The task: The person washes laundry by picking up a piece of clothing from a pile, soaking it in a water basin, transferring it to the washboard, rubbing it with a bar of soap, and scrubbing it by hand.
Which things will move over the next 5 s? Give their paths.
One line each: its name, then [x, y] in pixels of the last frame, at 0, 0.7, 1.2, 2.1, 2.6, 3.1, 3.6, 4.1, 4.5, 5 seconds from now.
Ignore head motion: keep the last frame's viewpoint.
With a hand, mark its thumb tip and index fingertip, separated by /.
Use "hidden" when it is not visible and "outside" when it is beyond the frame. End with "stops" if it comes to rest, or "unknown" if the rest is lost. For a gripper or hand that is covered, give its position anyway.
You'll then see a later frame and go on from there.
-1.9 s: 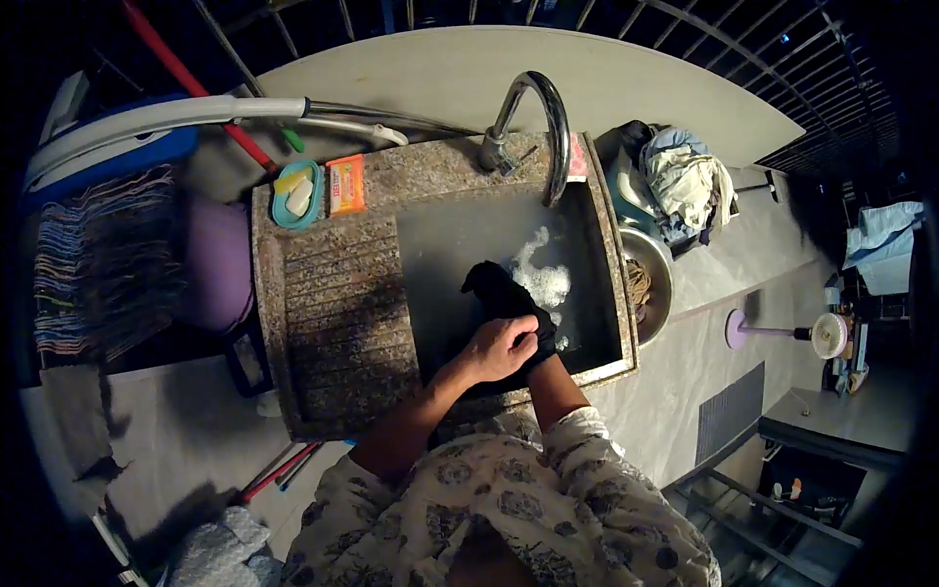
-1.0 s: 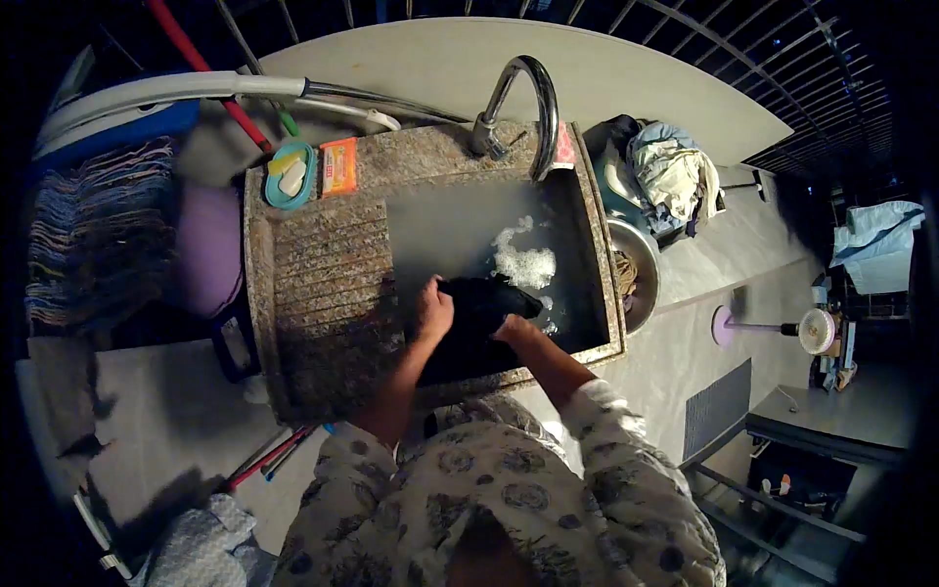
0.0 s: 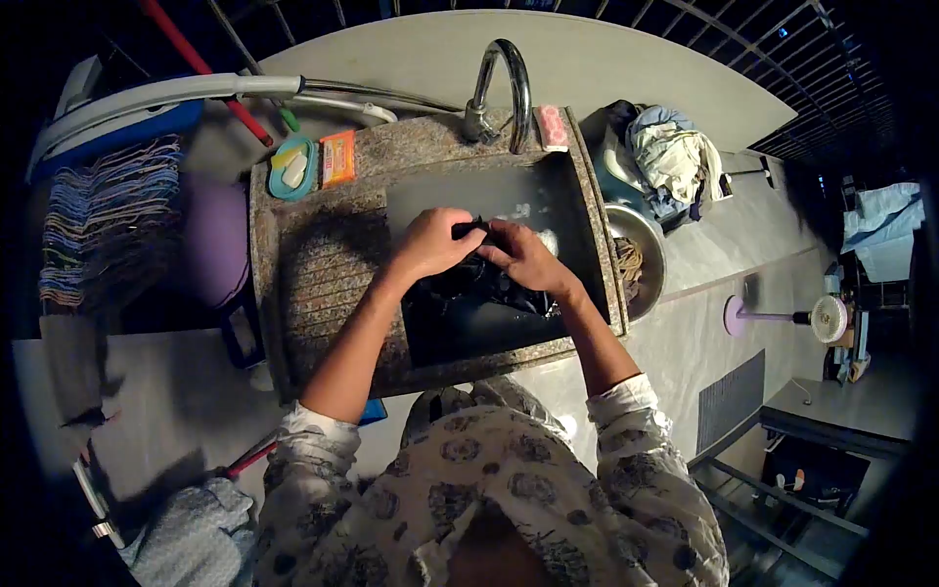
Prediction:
wet black garment: [477, 279] [513, 270] [508, 268] [510, 258] [541, 298] [553, 297] [536, 289] [505, 273] [517, 277] [499, 253]
left hand: [483, 234]/[467, 229] [491, 274]/[481, 261] [456, 229]/[450, 222] [562, 335]/[577, 297] [470, 260]/[455, 262] [429, 189]/[420, 185] [527, 278]/[519, 280] [540, 337]/[538, 323] [506, 267]/[497, 266] [538, 303]/[530, 304]
right hand: [482, 254]/[483, 231] [520, 227]/[516, 214] [556, 241]/[566, 232] [542, 258]/[540, 247] [573, 267]/[572, 257] [579, 277]/[577, 266] [522, 269]/[517, 257] [508, 261]/[502, 248] [497, 259]/[491, 245] [508, 251]/[501, 238]

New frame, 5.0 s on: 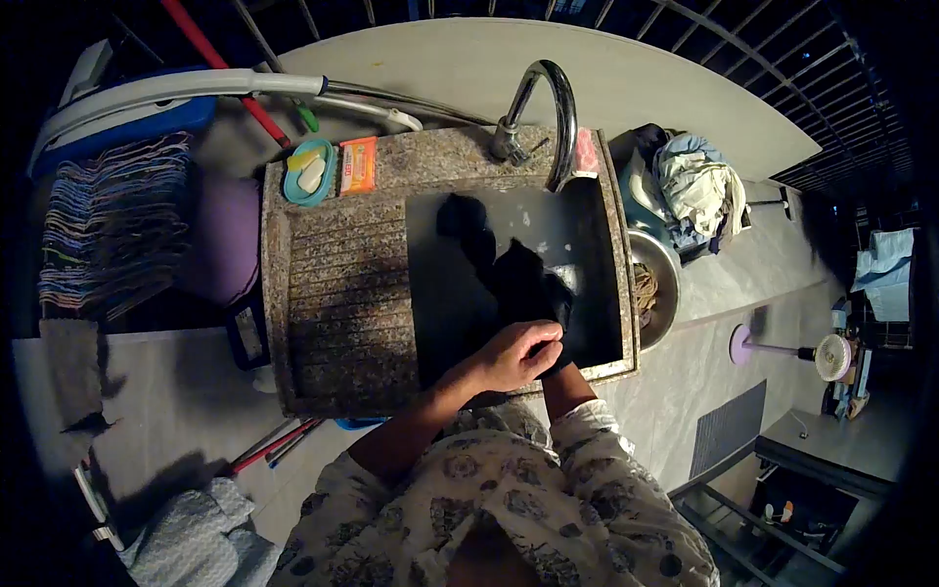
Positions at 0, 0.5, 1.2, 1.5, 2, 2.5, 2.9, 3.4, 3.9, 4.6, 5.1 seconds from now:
wet black garment: [524, 291] [536, 284] [529, 304] [535, 298] [529, 315] [532, 311] [530, 320] [529, 322] [539, 308] [539, 333] [521, 341]
left hand: [560, 349]/[551, 348] [550, 315]/[539, 321] [570, 385]/[565, 381] [527, 294]/[509, 285] [510, 296]/[505, 295] [513, 336]/[505, 321] [502, 302]/[489, 277] [500, 313]/[498, 316] [498, 307]/[483, 304] [518, 306]/[510, 294] [506, 301]/[503, 301]
right hand: [532, 288]/[525, 272] [542, 282]/[534, 267] [540, 282]/[532, 266] [526, 277]/[517, 261] [502, 285]/[492, 268] [517, 283]/[505, 265] [511, 281]/[497, 264] [524, 292]/[508, 276] [563, 299]/[545, 284] [549, 319]/[529, 307] [519, 326]/[499, 316]

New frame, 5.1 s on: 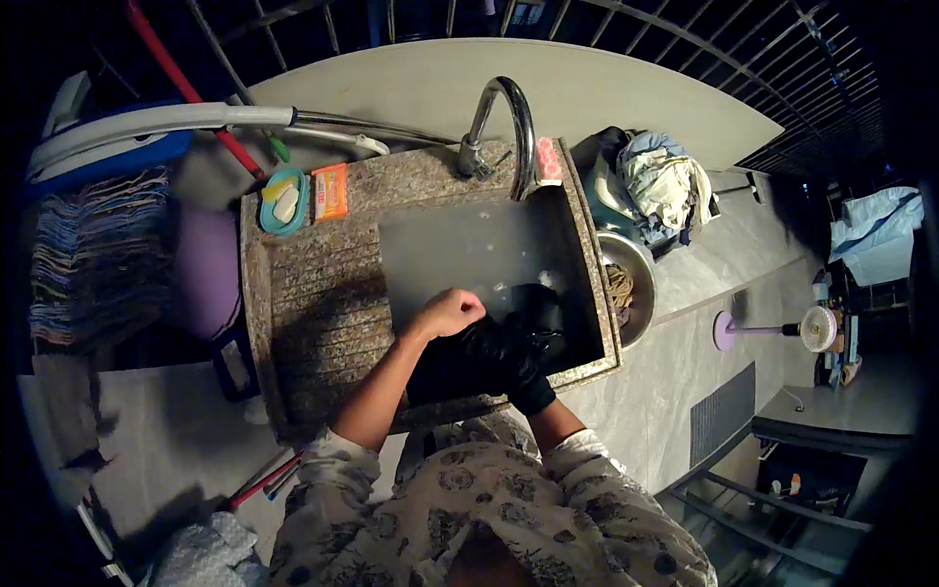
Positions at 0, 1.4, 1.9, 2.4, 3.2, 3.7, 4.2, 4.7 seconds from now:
wet black garment: [502, 349] [487, 320] [507, 305] [523, 302] [515, 319] [520, 315] [522, 320] [522, 324]
left hand: [482, 312]/[480, 312] [554, 356]/[546, 358] [559, 368]/[548, 365] [507, 298]/[498, 281] [500, 331]/[492, 329] [508, 324]/[499, 321] stops
right hand: [498, 334]/[478, 327] [505, 306]/[481, 296] [549, 294]/[522, 284] [534, 297]/[506, 291] [528, 301]/[500, 298] [526, 295]/[496, 294] [527, 294]/[496, 295] [518, 292]/[485, 296]

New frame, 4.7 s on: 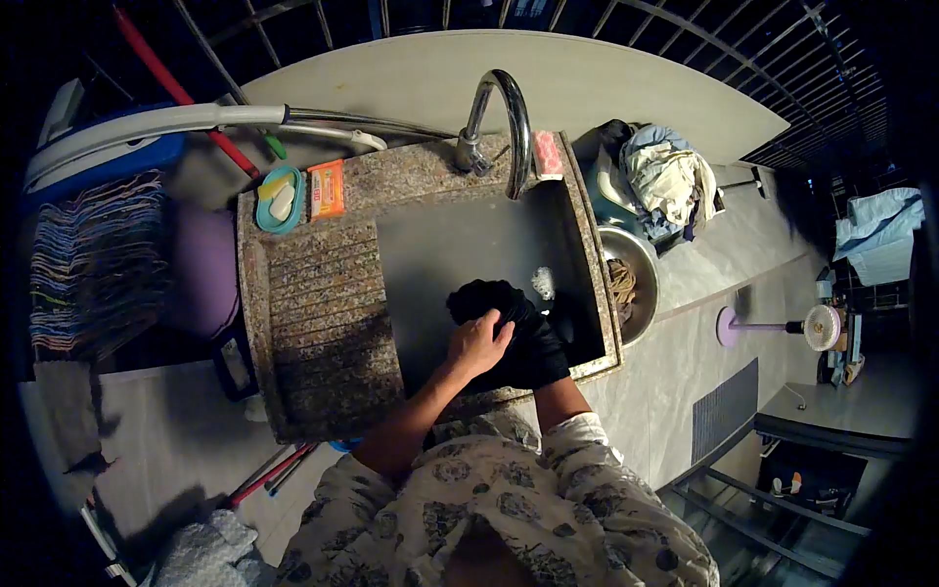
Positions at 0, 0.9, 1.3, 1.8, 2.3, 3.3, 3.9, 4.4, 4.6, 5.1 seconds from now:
wet black garment: [519, 323] [507, 320] [476, 329] [470, 305] [460, 290] [453, 291] [401, 285] [467, 280] [473, 273] [479, 304]
left hand: [509, 326]/[495, 326] [510, 369]/[500, 328] [404, 286]/[404, 274] [343, 301]/[346, 289] [444, 330]/[429, 293] [420, 305]/[422, 280] [321, 295]/[317, 224] [415, 300]/[410, 262] [461, 318]/[455, 263] [460, 313]/[453, 288]
right hand: [516, 291]/[482, 294] [472, 309]/[474, 297] [504, 350]/[501, 335] [665, 275]/[657, 265] [473, 340]/[473, 298] [469, 321]/[470, 270] [470, 263]/[470, 258] [497, 288]/[492, 255] [486, 301]/[474, 257] [481, 305]/[484, 294]

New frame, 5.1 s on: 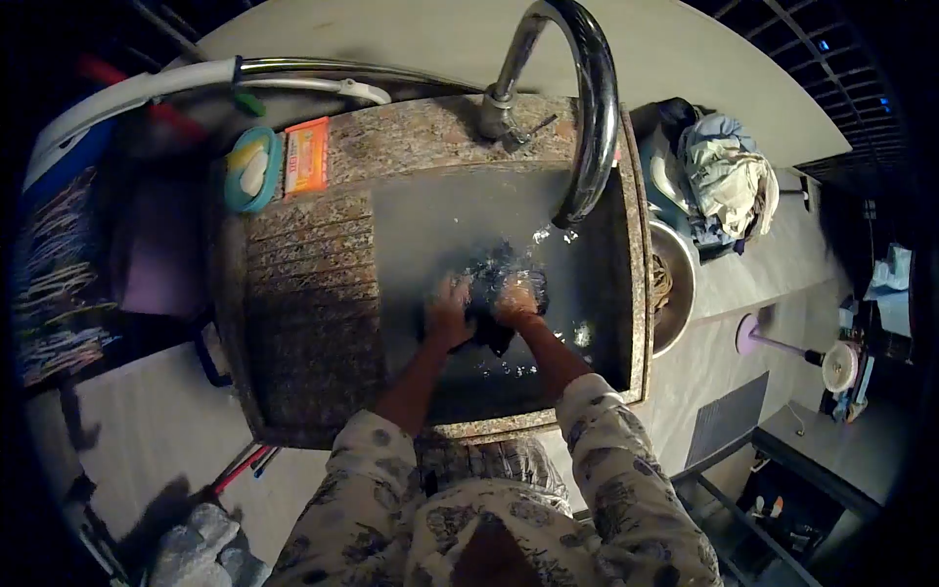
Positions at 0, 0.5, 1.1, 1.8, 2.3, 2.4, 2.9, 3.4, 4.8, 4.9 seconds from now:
wet black garment: [491, 301] [391, 320] [301, 353] [301, 302] [311, 316] [308, 313] [349, 294] [297, 368] [304, 333] [307, 321]
left hand: [468, 310]/[463, 280] [384, 300]/[407, 275] [271, 313]/[268, 297] [286, 290]/[279, 287] [292, 311]/[289, 310] [286, 295]/[288, 299] [290, 296]/[289, 301] [289, 384]/[271, 364] [286, 303]/[287, 309] [285, 293]/[285, 306]
right hand: [494, 303]/[499, 287] [375, 351]/[366, 298] [324, 377]/[309, 334] [306, 324]/[308, 284] [314, 339]/[308, 314] [316, 338]/[306, 304] [406, 305]/[406, 300] [318, 405]/[303, 362] [307, 335]/[291, 300] [319, 321]/[308, 295]

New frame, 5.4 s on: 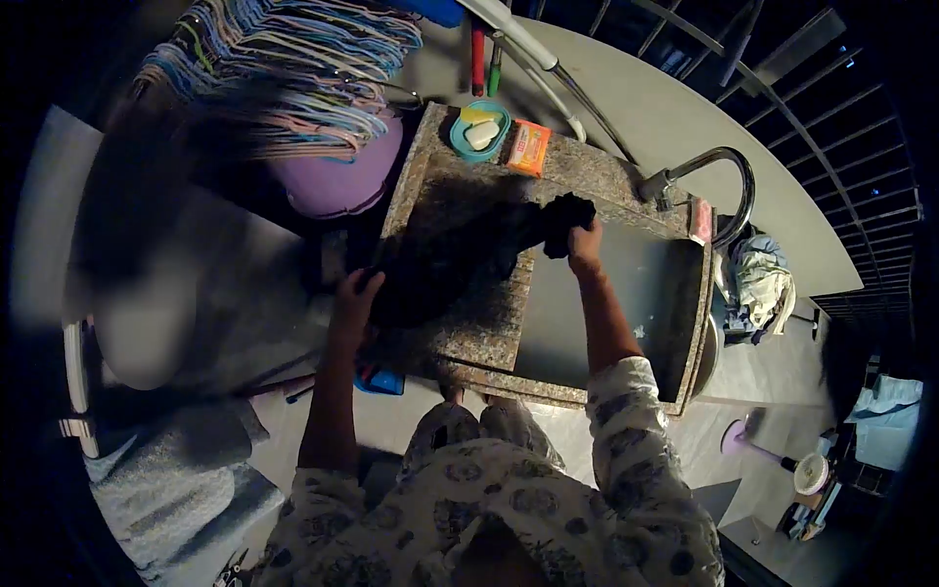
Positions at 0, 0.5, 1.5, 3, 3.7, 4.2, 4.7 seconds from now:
wet black garment: [462, 257] [456, 264] [508, 285] [532, 221] [679, 232] [710, 202] [645, 219]
left hand: [383, 279]/[377, 271] [414, 246]/[426, 243] [426, 253]/[438, 248] [415, 115]/[414, 92] [564, 181]/[531, 137] [539, 216]/[527, 189] [686, 101]/[658, 74]
right hand: [563, 222]/[564, 200] [475, 288]/[472, 249] [604, 230]/[591, 219] [611, 191]/[590, 181] [745, 78]/[706, 54] [846, 122]/[824, 111] [776, 196]/[757, 177]

